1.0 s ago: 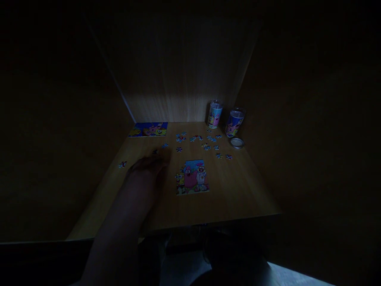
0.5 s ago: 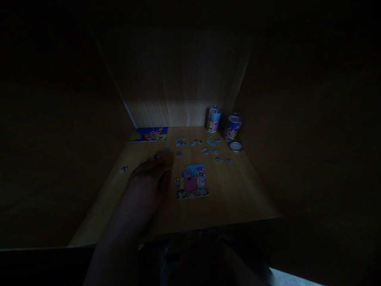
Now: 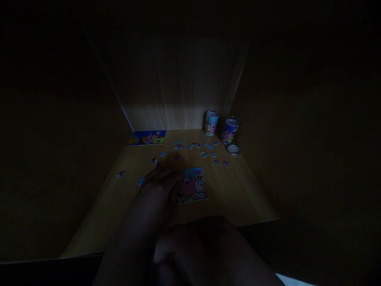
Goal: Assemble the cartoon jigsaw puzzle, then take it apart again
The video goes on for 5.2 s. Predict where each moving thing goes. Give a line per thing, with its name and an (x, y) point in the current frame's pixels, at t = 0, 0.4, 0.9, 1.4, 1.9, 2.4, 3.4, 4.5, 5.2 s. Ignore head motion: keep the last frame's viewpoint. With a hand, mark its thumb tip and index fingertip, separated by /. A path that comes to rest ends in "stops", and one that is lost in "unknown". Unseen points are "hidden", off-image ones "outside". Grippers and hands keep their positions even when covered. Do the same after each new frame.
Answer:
left hand: (180, 180)/(186, 181) (189, 188)/(194, 185) (188, 188)/(193, 185) (185, 186)/(191, 184) (185, 188)/(192, 188) (184, 187)/(191, 187) (184, 182)/(187, 182) (195, 193)/(192, 199) (167, 177)/(175, 176)
right hand: (163, 270)/(160, 255) (221, 181)/(216, 177) (210, 176)/(214, 159) (196, 174)/(200, 158) (197, 175)/(199, 160) (217, 175)/(211, 161) (216, 171)/(211, 165) (212, 174)/(213, 177) (213, 171)/(211, 171)

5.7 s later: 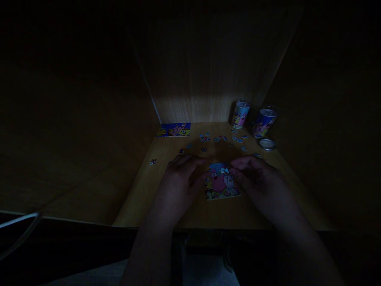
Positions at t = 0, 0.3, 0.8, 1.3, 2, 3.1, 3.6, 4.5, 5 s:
light blue puzzle piece: (224, 170) (221, 175) (213, 169) (206, 162) hidden hidden hidden hidden hidden
left hand: (206, 173)/(209, 164) (217, 181)/(223, 174) (214, 176)/(210, 172) (207, 169)/(202, 171) (170, 160)/(167, 162) (182, 163)/(183, 163) (191, 164)/(192, 157) (197, 167)/(201, 169) (198, 170)/(202, 172)
right hand: (232, 169)/(231, 167) (229, 174)/(231, 172) (231, 171)/(229, 170) (229, 173)/(223, 175) (264, 165)/(263, 164) (250, 167)/(247, 168) (251, 168)/(245, 165) (232, 135)/(233, 135) (227, 138)/(229, 138)

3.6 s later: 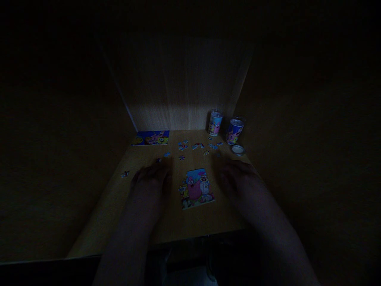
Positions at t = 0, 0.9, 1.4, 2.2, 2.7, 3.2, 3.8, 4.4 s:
yellow and blue puzzle piece: (207, 153) (207, 153) (207, 153) (190, 156) (191, 158) (194, 156) (196, 154) hidden
left hand: (168, 175)/(171, 167) (174, 178)/(179, 179) (175, 180)/(180, 182) (176, 181)/(181, 184) (176, 181)/(180, 184) (160, 186)/(177, 177) (188, 193)/(196, 190) (189, 193)/(196, 191)
right hand: (224, 175)/(220, 172) (209, 144)/(210, 143) (205, 146)/(207, 147) (191, 154)/(188, 154) (193, 157)/(187, 156) (193, 153)/(191, 152) (198, 151)/(195, 152) (191, 148)/(184, 149)

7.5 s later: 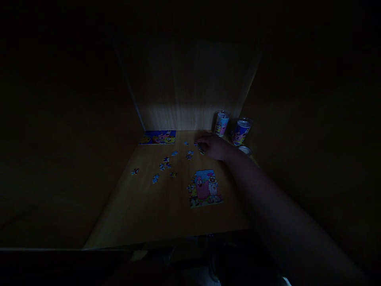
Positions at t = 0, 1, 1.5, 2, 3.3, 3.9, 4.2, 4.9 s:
pale blue puzzle piece: hidden (200, 149) (202, 146) hidden (184, 164) (182, 168) (186, 176) hidden
right hand: (202, 145)/(193, 144) (204, 147)/(201, 146) (202, 143)/(200, 145) (194, 167)/(192, 164) (187, 168)/(185, 164) (185, 171)/(189, 170) (227, 110)/(215, 117) (285, 104)/(249, 110)

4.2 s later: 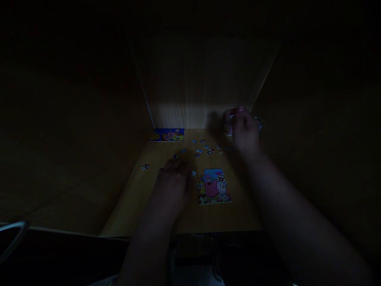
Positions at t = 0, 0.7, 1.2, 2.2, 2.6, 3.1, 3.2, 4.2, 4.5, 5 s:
blue patterned puzzle piece: hidden hidden hidden hidden (235, 166) (226, 167) stops
left hand: (188, 173)/(191, 176) (186, 177)/(196, 181) (188, 177)/(199, 179) (191, 180)/(202, 183) (191, 180)/(202, 183) (190, 178)/(200, 180) (189, 177)/(199, 179) (188, 174)/(195, 175) stops
right hand: (238, 108)/(225, 115) (304, 101)/(262, 109) (237, 138)/(234, 140) (243, 160)/(242, 149) (237, 168)/(232, 160) (228, 161)/(223, 160) (230, 160)/(226, 161) (233, 151)/(234, 146) (233, 159)/(229, 148) unknown

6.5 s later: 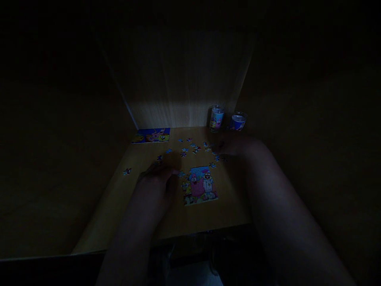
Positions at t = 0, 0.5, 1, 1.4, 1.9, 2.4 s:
blue patterned puzzle piece: (213, 164) (213, 164) (212, 166) (210, 166) (199, 167) (199, 167)
right hand: (217, 154)/(218, 151) (216, 164)/(219, 159) (213, 170)/(212, 166) (210, 169)/(210, 166) (202, 169)/(200, 165) (202, 169)/(199, 166)

